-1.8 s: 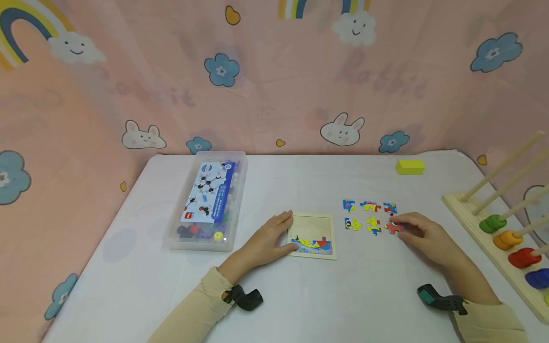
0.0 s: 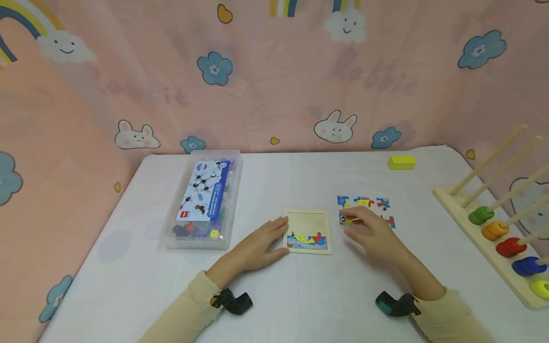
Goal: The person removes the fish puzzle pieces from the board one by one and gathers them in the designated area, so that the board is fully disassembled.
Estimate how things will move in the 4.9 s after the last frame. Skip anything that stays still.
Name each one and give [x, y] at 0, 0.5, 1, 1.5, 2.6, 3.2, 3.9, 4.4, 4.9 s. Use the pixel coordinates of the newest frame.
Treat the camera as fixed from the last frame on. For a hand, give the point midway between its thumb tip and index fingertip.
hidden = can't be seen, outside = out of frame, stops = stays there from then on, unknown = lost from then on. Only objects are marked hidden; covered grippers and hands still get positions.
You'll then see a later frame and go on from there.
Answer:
light blue corner puzzle piece with yellow tip: [293, 241] [293, 241] [292, 240] [293, 240] [294, 239] [334, 233] [349, 238] stops
right hand: [348, 221] [308, 231] [299, 237] [299, 239] [302, 237] [339, 232] [353, 238] [353, 236] [331, 236]

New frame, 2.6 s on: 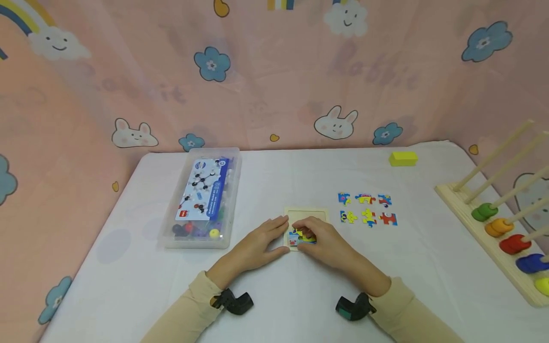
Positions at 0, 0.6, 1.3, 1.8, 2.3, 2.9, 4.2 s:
light blue corner puzzle piece with yellow tip: [295, 238] [335, 232] [350, 237] stops
right hand: [302, 235] [340, 230] [355, 237] [354, 234] [332, 234] [309, 242] [311, 239]

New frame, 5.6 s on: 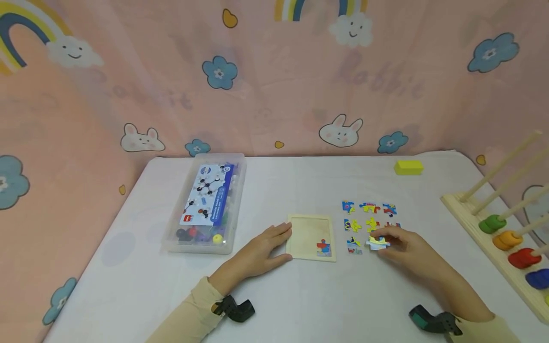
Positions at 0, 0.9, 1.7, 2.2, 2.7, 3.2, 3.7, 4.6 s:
red and blue corner puzzle piece: [323, 248] [323, 248] [323, 248] [323, 248] [324, 247] [323, 247] [323, 246] [354, 241]
right hand: [378, 242] [380, 246] [364, 243] [336, 245] [328, 247] [329, 246] [329, 245] [360, 240]

